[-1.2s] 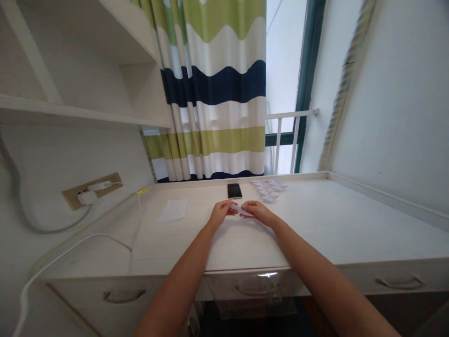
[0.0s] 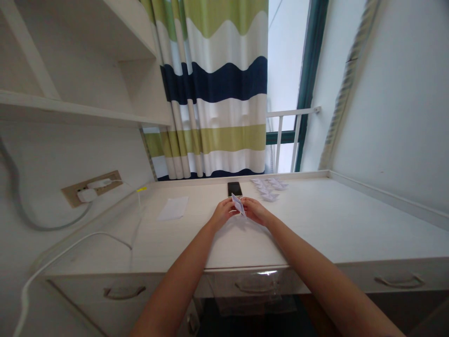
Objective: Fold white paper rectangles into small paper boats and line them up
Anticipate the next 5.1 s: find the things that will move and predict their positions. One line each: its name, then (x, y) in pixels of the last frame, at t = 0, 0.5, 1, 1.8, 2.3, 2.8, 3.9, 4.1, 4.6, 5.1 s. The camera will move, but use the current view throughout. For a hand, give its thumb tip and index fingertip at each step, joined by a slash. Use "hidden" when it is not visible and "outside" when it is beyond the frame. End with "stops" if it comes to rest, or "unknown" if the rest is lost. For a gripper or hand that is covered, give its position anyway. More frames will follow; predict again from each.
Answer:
white paper boat: (239, 205) (238, 207) (238, 205) (238, 206) (239, 205) (236, 199) (276, 183) (284, 183) (287, 190) (284, 191)
left hand: (237, 203)/(240, 200) (237, 203)/(240, 199) (238, 207)/(241, 200) (236, 207)/(238, 199) (236, 203)/(237, 201) (230, 198)/(230, 199) (267, 179)/(267, 182) (277, 182)/(275, 185) stops
right hand: (240, 203)/(241, 203) (240, 205)/(240, 205) (241, 204)/(241, 204) (242, 204)/(242, 205) (242, 202)/(242, 203) (244, 200)/(245, 199) (288, 179)/(288, 180) (296, 181)/(296, 182) (295, 189)/(297, 190) (293, 189)/(295, 189)

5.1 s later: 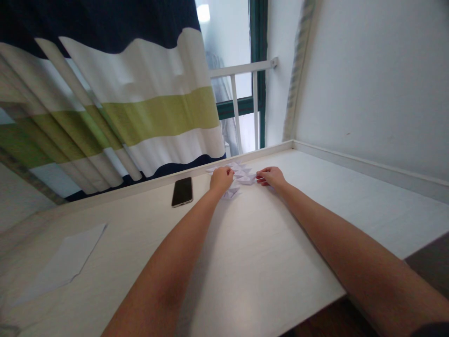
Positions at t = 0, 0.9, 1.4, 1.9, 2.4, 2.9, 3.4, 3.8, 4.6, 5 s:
white paper rectangle: (65, 261) (65, 261) (65, 261) (65, 261) (71, 257) (64, 246) (92, 238) (164, 234) (162, 237) (155, 245)
left hand: (232, 171)/(233, 175) (224, 173)/(227, 176) (170, 185)/(176, 186) (62, 255)/(77, 241) (68, 263)/(81, 253) (54, 261)/(51, 253) (93, 240)/(94, 244) (160, 227)/(160, 226) (152, 236)/(149, 236) (142, 237)/(148, 227)
right hand: (256, 174)/(258, 175) (263, 169)/(261, 168) (189, 178)/(189, 181) (94, 242)/(100, 232) (87, 254)/(98, 244) (84, 241)/(102, 220) (119, 232)/(134, 230) (178, 232)/(187, 231) (183, 228)/(187, 224) (174, 229)/(173, 222)

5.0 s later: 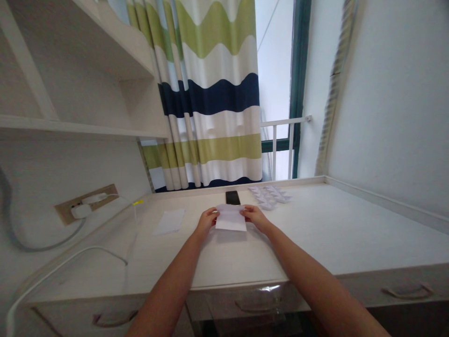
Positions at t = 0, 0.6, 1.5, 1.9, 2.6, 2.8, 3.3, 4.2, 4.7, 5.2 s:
left hand: (220, 214)/(221, 211) (223, 215)/(219, 204) (231, 216)/(230, 217) (230, 216)/(229, 219) (233, 211)/(231, 215) (234, 213)/(233, 218) (233, 223)/(232, 229) (229, 220)/(228, 225) (228, 219)/(226, 225) (226, 217)/(225, 223)
right hand: (240, 214)/(237, 211) (241, 212)/(235, 214) (235, 213)/(235, 212) (236, 213)/(235, 213) (237, 210)/(239, 211) (239, 212)/(242, 213) (239, 221)/(241, 223) stops

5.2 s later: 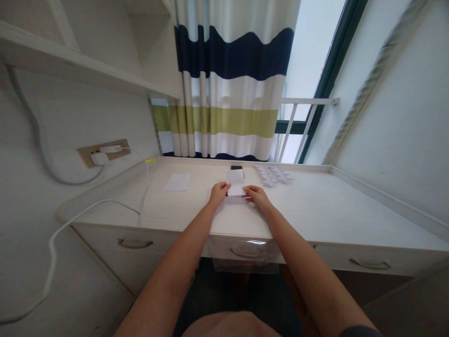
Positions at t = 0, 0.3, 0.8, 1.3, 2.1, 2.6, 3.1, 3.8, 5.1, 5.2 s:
white paper rectangle: (236, 183) (235, 183) (238, 185) (241, 189) (242, 192) (243, 193) (239, 188) (238, 192) stops
left hand: (231, 185)/(230, 190) (231, 184)/(229, 190) (233, 186)/(231, 191) (238, 190)/(235, 194) (240, 192)/(234, 197) (239, 193)/(235, 197) (234, 185)/(234, 184) (231, 189)/(234, 189) (238, 190)/(235, 188) (238, 190)/(235, 188)
right hand: (243, 189)/(244, 190) (243, 189)/(245, 189) (246, 186)/(245, 188) (249, 185)/(249, 185) (252, 183)/(253, 183) (254, 181)/(255, 182) (244, 190)/(245, 190) (246, 190)/(244, 189) (242, 192)/(243, 186) (242, 192)/(243, 186)

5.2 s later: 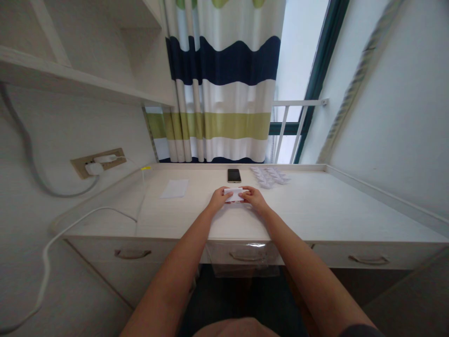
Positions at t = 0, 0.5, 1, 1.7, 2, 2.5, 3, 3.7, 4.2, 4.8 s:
white paper rectangle: (235, 195) (235, 196) (236, 198) (238, 200) (238, 201) (238, 203) (238, 200) (236, 196) stops
left hand: (235, 193)/(232, 191) (235, 195)/(233, 192) (236, 197)/(234, 194) (237, 195)/(236, 199) (237, 196)/(235, 201) (237, 197)/(236, 202) (236, 193)/(235, 198) (230, 196)/(232, 191) (241, 201)/(234, 196) (240, 200)/(231, 194)

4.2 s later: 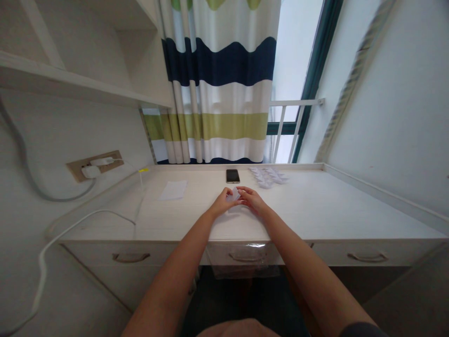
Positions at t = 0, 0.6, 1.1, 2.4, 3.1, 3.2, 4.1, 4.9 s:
white paper rectangle: (234, 196) (233, 196) (234, 201) (232, 204) (225, 202) (225, 202) (230, 202) (234, 197)
left hand: (240, 202)/(233, 196) (238, 200)/(229, 195) (225, 192)/(229, 191) (228, 193)/(228, 194) (228, 191)/(225, 194) (227, 190)/(225, 194) (230, 189)/(230, 189) (237, 200)/(235, 196)
right hand: (239, 191)/(236, 189) (238, 197)/(234, 190) (243, 195)/(237, 193) (236, 194)/(238, 196) (235, 199)/(228, 199) (235, 200)/(228, 199) (235, 197)/(235, 193) (239, 191)/(238, 193)

